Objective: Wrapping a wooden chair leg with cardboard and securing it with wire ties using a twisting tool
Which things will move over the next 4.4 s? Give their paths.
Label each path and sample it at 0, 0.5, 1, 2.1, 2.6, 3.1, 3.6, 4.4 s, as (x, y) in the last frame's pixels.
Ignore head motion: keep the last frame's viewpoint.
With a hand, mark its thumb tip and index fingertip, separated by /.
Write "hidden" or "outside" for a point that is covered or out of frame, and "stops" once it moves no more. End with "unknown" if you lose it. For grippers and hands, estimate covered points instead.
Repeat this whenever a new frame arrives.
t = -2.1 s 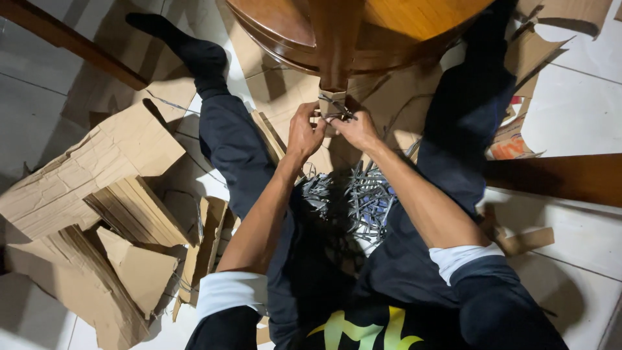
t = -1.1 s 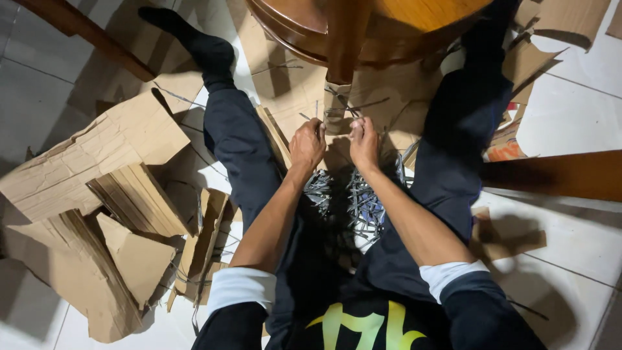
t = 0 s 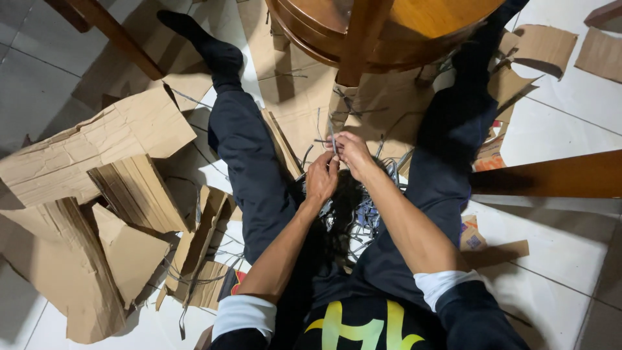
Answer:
left hand: (334, 155)/(337, 162) (325, 137)/(329, 137) (338, 133)/(341, 127) (335, 135)/(333, 138) (335, 136)/(334, 135) (335, 138)/(334, 134) (337, 136)/(336, 133) (334, 143)/(333, 141)
right hand: (336, 137)/(330, 135) (336, 135)/(335, 137) (339, 136)/(336, 140) (351, 136)/(351, 140) (342, 125)/(338, 124) (336, 131)/(342, 128) (342, 127)/(343, 126) (353, 131)/(355, 131)

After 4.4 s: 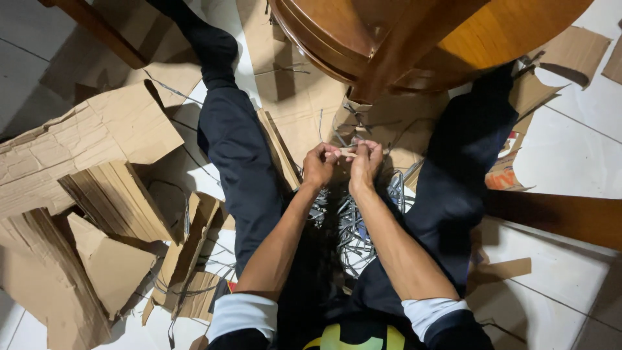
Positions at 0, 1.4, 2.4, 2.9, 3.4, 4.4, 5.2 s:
grey plastic tie strip: (345, 146) (345, 131) stops
left hand: (338, 153)/(338, 150) (320, 135)/(320, 137) (341, 138)/(330, 137) (342, 140)/(338, 139) (336, 135)/(334, 140) (344, 137)/(342, 138) (346, 139)/(343, 137)
right hand: (361, 142)/(362, 141) (353, 139)/(348, 142) (355, 136)/(359, 144) (359, 135)/(359, 145) (360, 132)/(361, 141) (347, 139)/(346, 141) (351, 137)/(347, 137)

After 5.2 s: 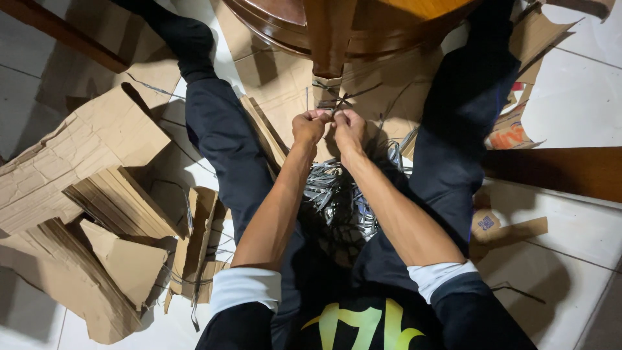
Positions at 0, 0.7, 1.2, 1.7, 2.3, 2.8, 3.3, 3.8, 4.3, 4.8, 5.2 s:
grey plastic tie strip: hidden hidden hidden hidden (375, 152) (362, 158) (395, 149) (366, 138) (340, 115) (322, 114) (318, 121)
left hand: (333, 115)/(329, 113) (326, 113)/(324, 115) (309, 136)/(303, 128) (304, 166)/(305, 163) (313, 170)/(312, 165) (353, 204)/(343, 179) (300, 175)/(308, 179) (323, 172)/(319, 161) (320, 113)/(314, 98) (306, 116)/(308, 90) (301, 117)/(299, 117)
right hand: (336, 112)/(334, 113) (329, 107)/(328, 111) (359, 126)/(365, 124) (354, 174)/(355, 174) (387, 152)/(381, 151) (357, 163)/(352, 163) (390, 148)/(387, 149) (363, 147)/(364, 150) (340, 125)/(338, 124) (318, 119)/(341, 122) (321, 122)/(339, 128)

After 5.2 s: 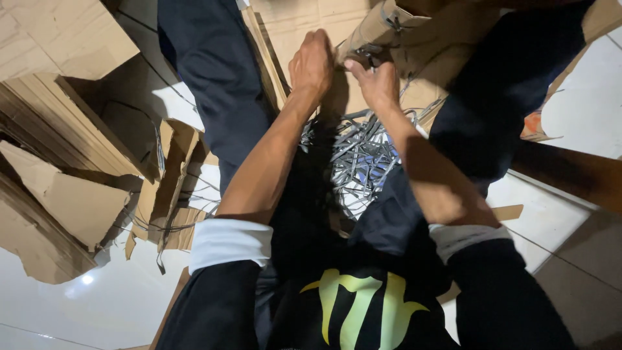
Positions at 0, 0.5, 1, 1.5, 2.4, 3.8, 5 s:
grey plastic tie strip: (346, 62) (350, 91) (350, 96) (352, 82) (354, 72) (353, 74) (349, 68)
left hand: (326, 51)/(325, 52) (330, 107)/(330, 114) (353, 113)/(349, 118) (348, 78)/(354, 70) (341, 69)/(343, 73) (348, 72)/(346, 76) (349, 76)/(350, 74)
right hand: (349, 64)/(367, 77) (359, 84)/(361, 78) (347, 83)/(342, 81) (348, 93)/(345, 93) (362, 81)/(362, 95) (355, 64)/(363, 64) (354, 71)/(368, 64)

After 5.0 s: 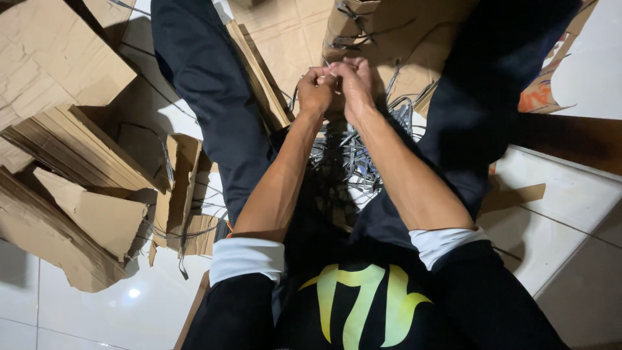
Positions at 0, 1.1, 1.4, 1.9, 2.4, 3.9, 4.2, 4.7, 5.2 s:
left hand: (331, 76)/(331, 73) (329, 76)/(329, 77) (327, 77)/(328, 77) (327, 77)/(327, 77) (327, 79)/(326, 79) (309, 70)/(309, 69) (311, 67)/(311, 63) (326, 62)/(327, 67) (336, 65)/(330, 72)
right hand: (333, 70)/(347, 61) (343, 73)/(345, 71) (342, 75)/(338, 67) (345, 76)/(346, 70) (352, 66)/(351, 68) (345, 63)/(344, 78) (350, 59)/(350, 67) (345, 62)/(345, 65) (334, 72)/(332, 77)

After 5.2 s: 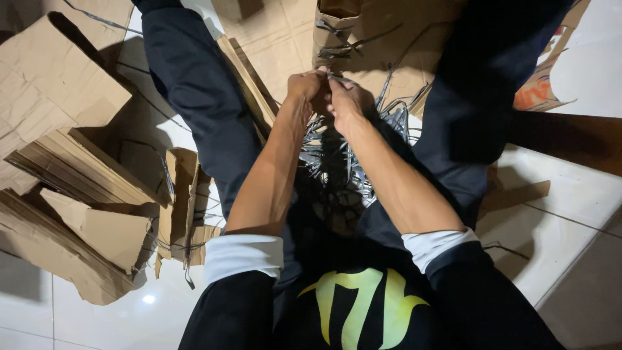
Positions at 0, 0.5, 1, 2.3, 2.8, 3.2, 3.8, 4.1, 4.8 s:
grey plastic tie strip: (330, 75) (328, 70) (328, 69) (333, 62) (331, 63) (333, 60) (333, 66) (332, 69) (327, 69)
left hand: (330, 70)/(325, 76) (323, 76)/(320, 71) (319, 75)/(319, 68) (333, 67)/(324, 73) (315, 72)/(315, 71) (299, 83)/(294, 82) (320, 67)/(316, 69) (316, 69)/(314, 73) (312, 69)/(310, 71)
right hand: (328, 77)/(327, 83) (329, 75)/(325, 74) (326, 69)/(325, 70) (345, 132)/(344, 132) (341, 131)/(339, 128) (343, 111)/(339, 108) (338, 68)/(340, 66) (338, 68)/(338, 69) (332, 66)/(338, 69)

